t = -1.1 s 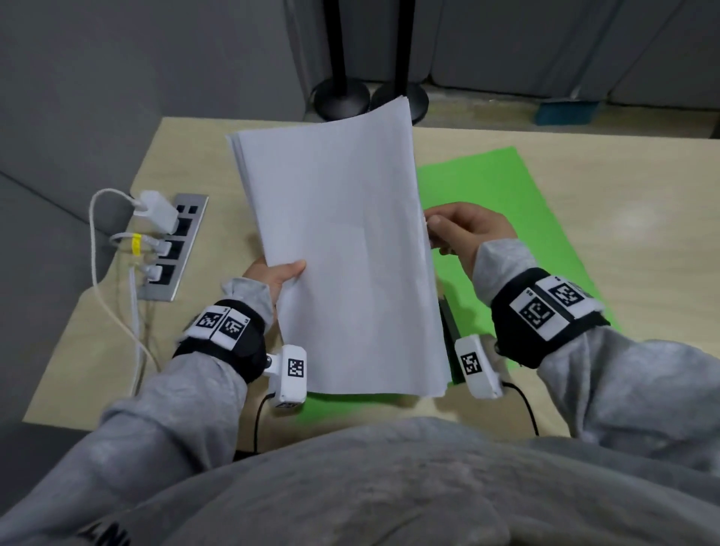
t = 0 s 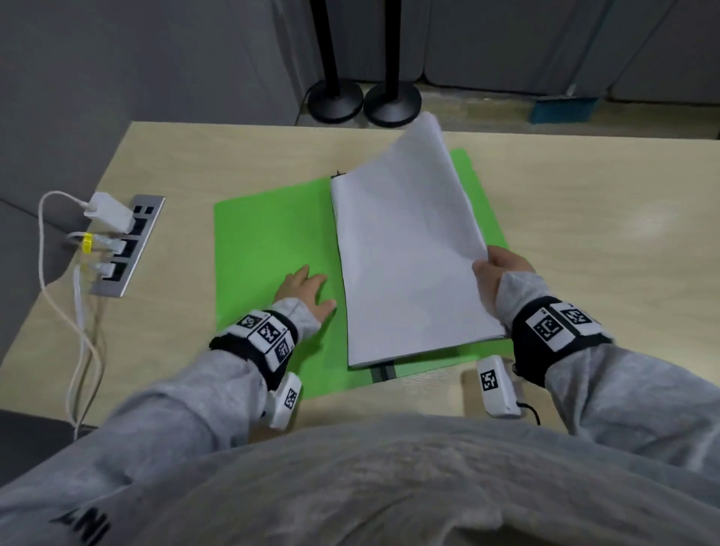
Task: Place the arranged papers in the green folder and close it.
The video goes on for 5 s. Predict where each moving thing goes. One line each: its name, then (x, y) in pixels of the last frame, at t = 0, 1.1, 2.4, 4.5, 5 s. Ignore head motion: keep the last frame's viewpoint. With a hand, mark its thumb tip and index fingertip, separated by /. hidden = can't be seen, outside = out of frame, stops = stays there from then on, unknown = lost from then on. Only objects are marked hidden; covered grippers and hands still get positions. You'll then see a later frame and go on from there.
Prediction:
stack of white papers: (414, 257) (381, 259) stops
green folder: (326, 270) (307, 263) (307, 263) hidden hidden
left hand: (333, 303)/(323, 272) (312, 243)/(312, 244) (311, 208)/(313, 233) unknown
right hand: (479, 262)/(467, 261) (439, 279)/(441, 272) (434, 220)/(455, 225) (416, 303)/(443, 294) (421, 305)/(443, 285)

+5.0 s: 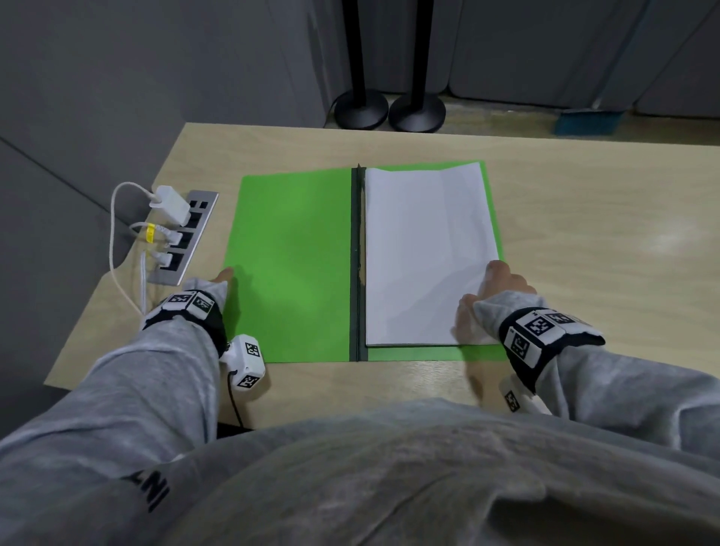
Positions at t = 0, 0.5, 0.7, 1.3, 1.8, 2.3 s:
green folder: hidden (358, 256) (361, 258) (435, 255) (406, 244) (333, 218)
right hand: (475, 300)/(497, 281) (478, 287)/(513, 284) (494, 288)/(519, 283) (518, 294)/(539, 262) (432, 332)/(463, 278) (352, 296)/(376, 246)

